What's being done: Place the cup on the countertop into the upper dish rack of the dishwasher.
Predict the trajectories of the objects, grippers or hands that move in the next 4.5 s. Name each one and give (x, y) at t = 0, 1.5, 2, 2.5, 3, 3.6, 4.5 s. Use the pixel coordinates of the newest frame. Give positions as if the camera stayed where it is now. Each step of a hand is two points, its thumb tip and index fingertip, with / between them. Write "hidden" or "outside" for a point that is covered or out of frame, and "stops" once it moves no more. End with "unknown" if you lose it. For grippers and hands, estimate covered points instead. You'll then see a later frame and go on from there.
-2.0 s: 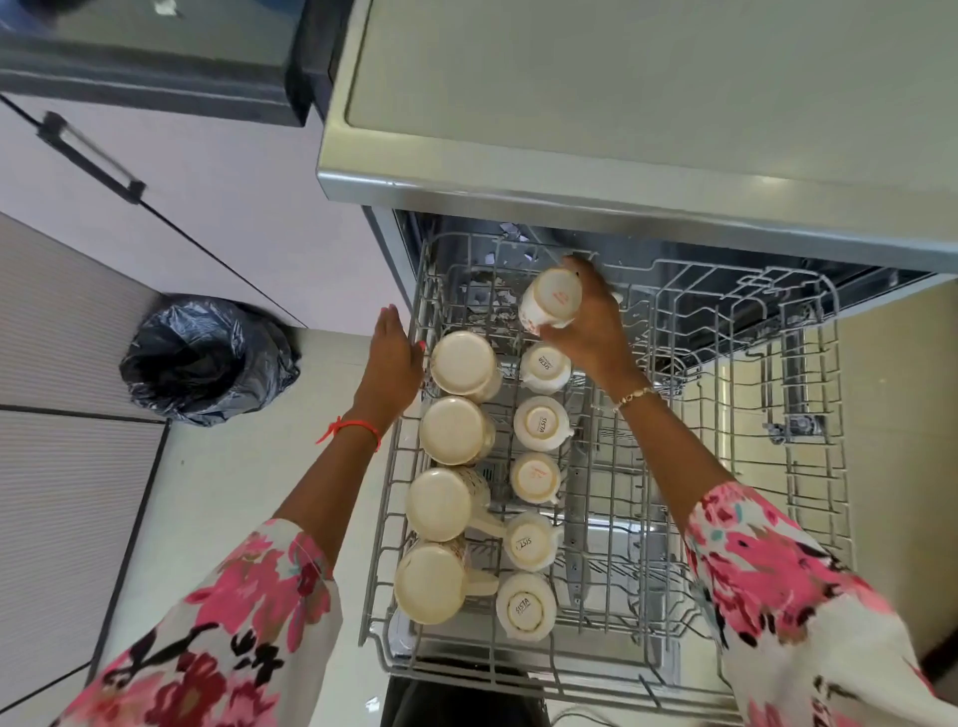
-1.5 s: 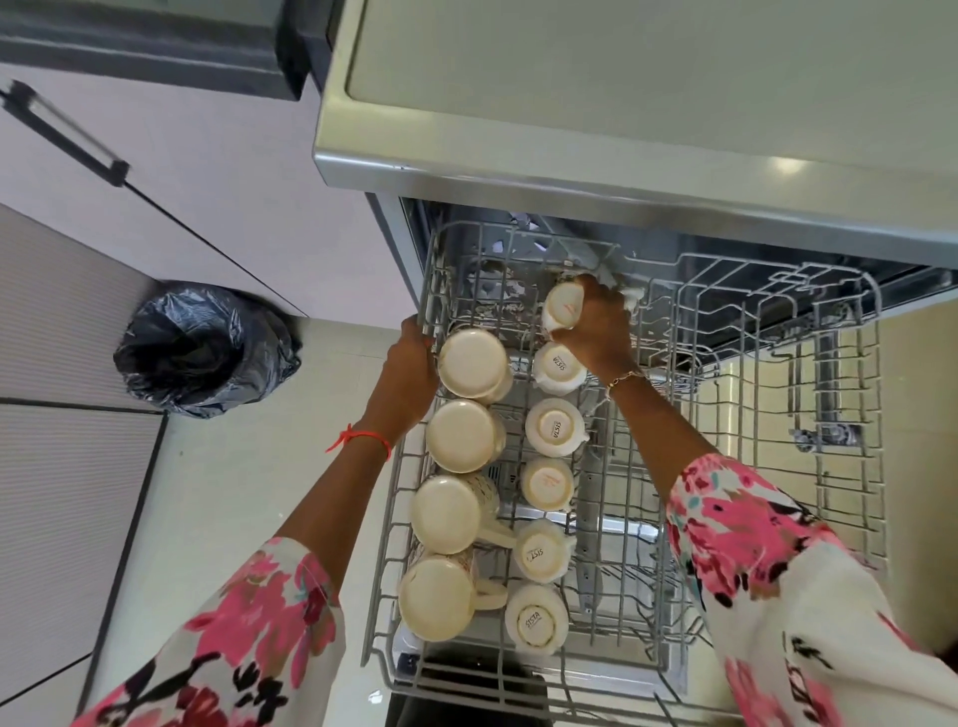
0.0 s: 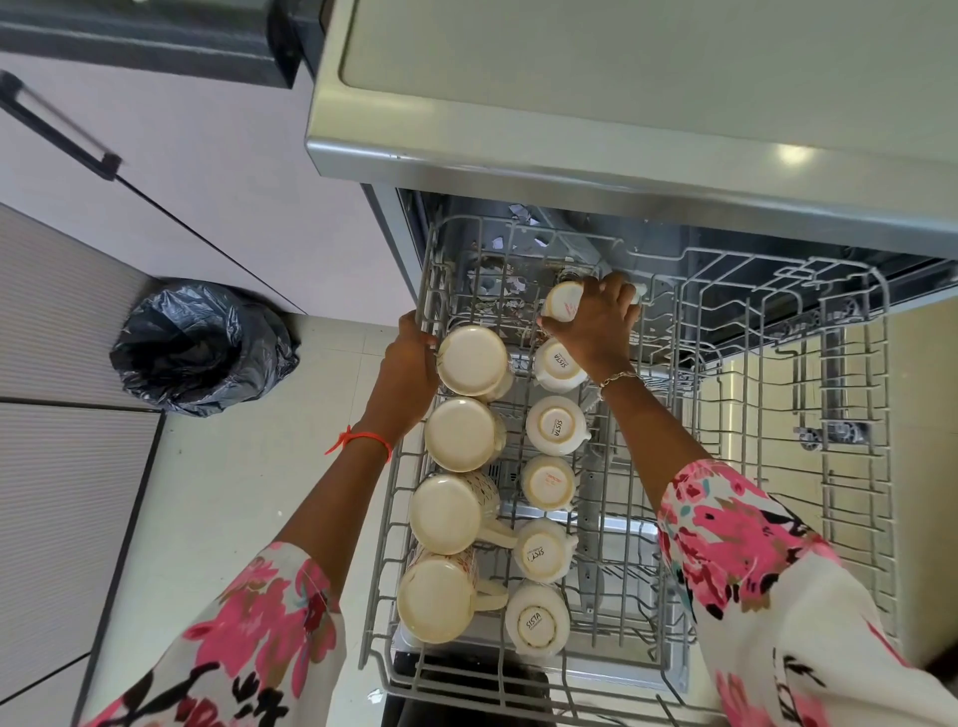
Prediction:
left hand: (438, 342)/(426, 317) outside outside outside outside outside outside
right hand: (541, 318)/(591, 280) outside/(69, 497) outside outside outside outside outside

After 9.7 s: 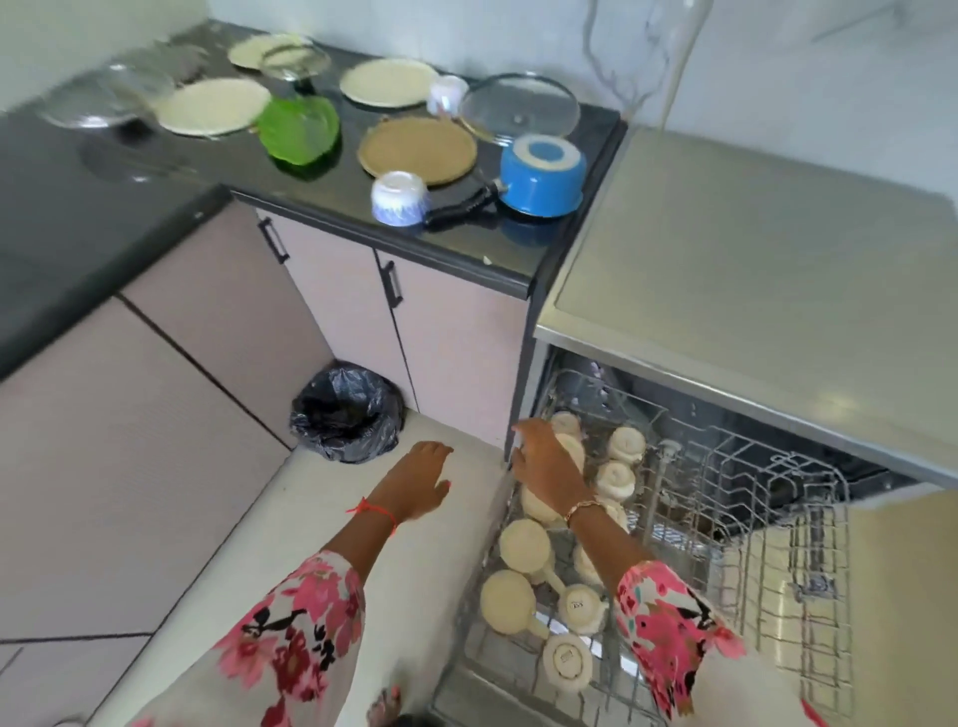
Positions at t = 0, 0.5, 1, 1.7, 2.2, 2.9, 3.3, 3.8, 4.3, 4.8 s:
white bowl with blue pattern: (400, 198) (400, 198) (400, 198) (390, 201) (405, 149) (492, 96) (496, 96) (480, 87) (420, 168) (373, 353)
white bowl with red flowers: (448, 96) (448, 96) (448, 96) (448, 96) (448, 96) (453, 100) (456, 105) (427, 86) (343, 160) (297, 329)
left hand: (448, 475)/(450, 442) (246, 417)/(257, 388) (255, 275)/(264, 249) (342, 204)/(349, 188) (373, 144)/(372, 122) (450, 116)/(458, 78) (452, 122)/(466, 85) (431, 100)/(437, 60) (349, 179)/(348, 128) (301, 362)/(300, 299)
right hand: (519, 452)/(517, 428) (342, 381)/(362, 357) (328, 234)/(357, 208) (376, 223)/(394, 179) (383, 163)/(404, 130) (468, 109)/(491, 79) (473, 108)/(497, 79) (459, 103)/(482, 68) (403, 190)/(422, 142) (353, 379)/(381, 321)

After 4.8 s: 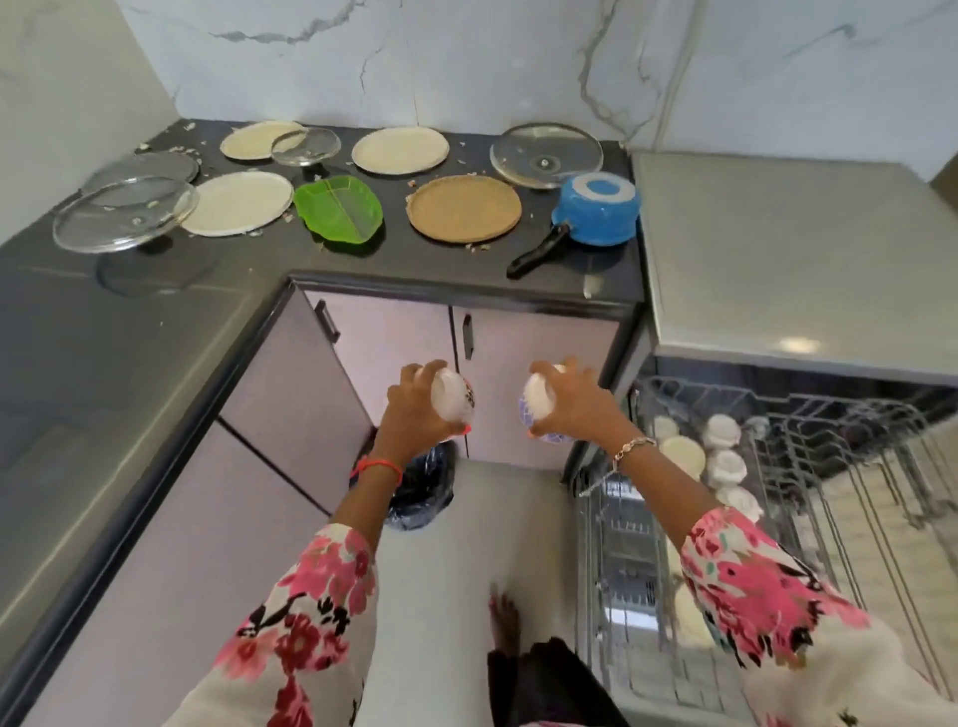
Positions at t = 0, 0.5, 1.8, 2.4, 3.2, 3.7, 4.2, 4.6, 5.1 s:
white bowl with blue pattern: (545, 402) (642, 638) (836, 652) (837, 652) (844, 659) stops
white bowl with red flowers: (451, 399) (522, 633) (813, 610) (830, 612) (851, 598) (826, 572) (825, 576) (823, 576) (816, 574)
left hand: (470, 430)/(445, 368) (543, 692)/(519, 588) (843, 655)/(803, 574) (851, 659)/(828, 577) (897, 682)/(808, 582) (825, 716)/(835, 700) (817, 719)/(831, 697) stops
right hand: (531, 432)/(532, 369) (624, 696)/(635, 593) (886, 710)/(844, 624) (855, 685)/(829, 595) (867, 647)/(850, 567) (836, 611)/(830, 545) (831, 610)/(829, 548) (829, 613)/(829, 549) (823, 609)/(823, 548)

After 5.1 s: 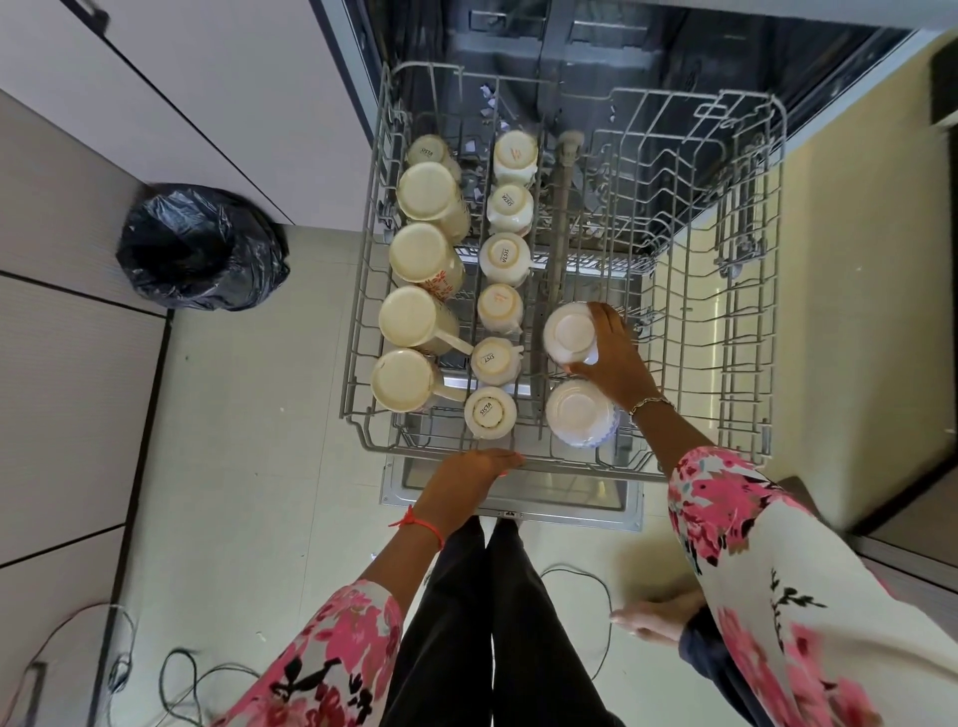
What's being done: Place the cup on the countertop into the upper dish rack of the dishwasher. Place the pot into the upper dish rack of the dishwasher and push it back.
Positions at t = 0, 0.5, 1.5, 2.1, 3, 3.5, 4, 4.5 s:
blue pot with black handle: hidden hidden outside outside outside outside outside (241, 206)
left hand: (495, 474)/(524, 451) (496, 469)/(525, 448) (224, 319)/(233, 292) outside outside outside outside (207, 370)/(203, 305)
right hand: (564, 370)/(590, 305) (563, 366)/(600, 303) (362, 293)/(370, 264) outside outside outside outside (297, 334)/(288, 369)

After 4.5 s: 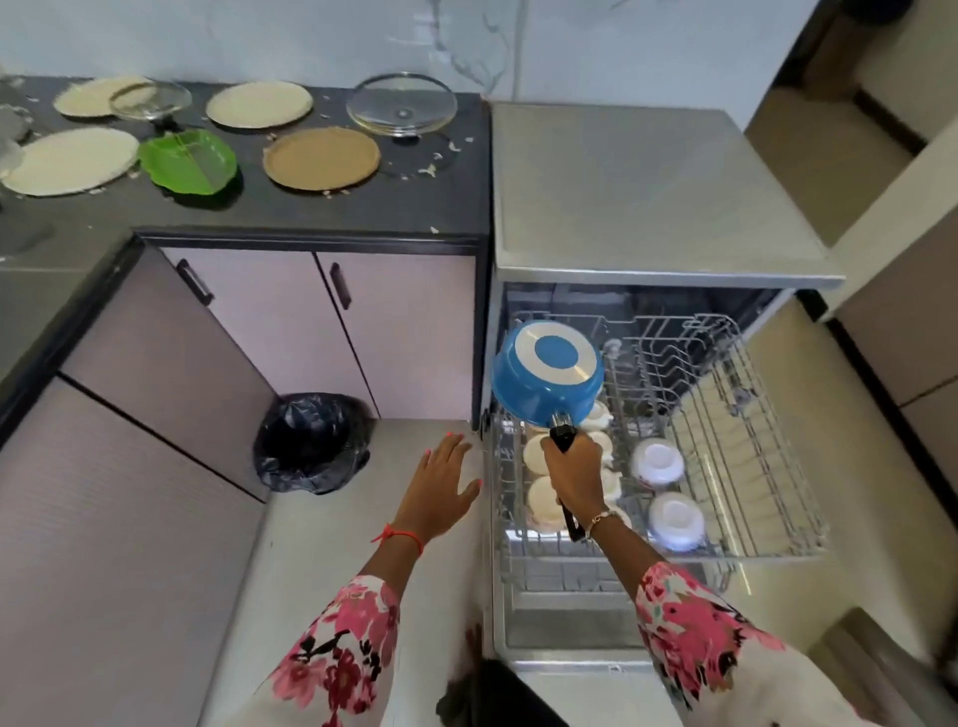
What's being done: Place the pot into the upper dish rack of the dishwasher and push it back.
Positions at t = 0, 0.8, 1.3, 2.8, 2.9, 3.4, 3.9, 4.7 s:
blue pot with black handle: (548, 373) (752, 398) (707, 362) (678, 357) (679, 356) (685, 354) (692, 360) (692, 360)
grey wire upper dish rack: (651, 435) (651, 435) (651, 435) (651, 435) (651, 435) (651, 435) (651, 435) (621, 415)
left hand: (479, 474)/(470, 438) (677, 557)/(657, 533) (661, 569)/(665, 562) (662, 563)/(668, 561) (662, 562)/(668, 561) (684, 536)/(664, 540) (663, 552)/(652, 536) (645, 565)/(651, 559)
right hand: (548, 441)/(558, 456) (741, 453)/(744, 457) (695, 407)/(697, 409) (663, 404)/(666, 411) (664, 404)/(665, 411) (678, 402)/(685, 403) (700, 510)/(697, 516) (702, 566)/(705, 565)

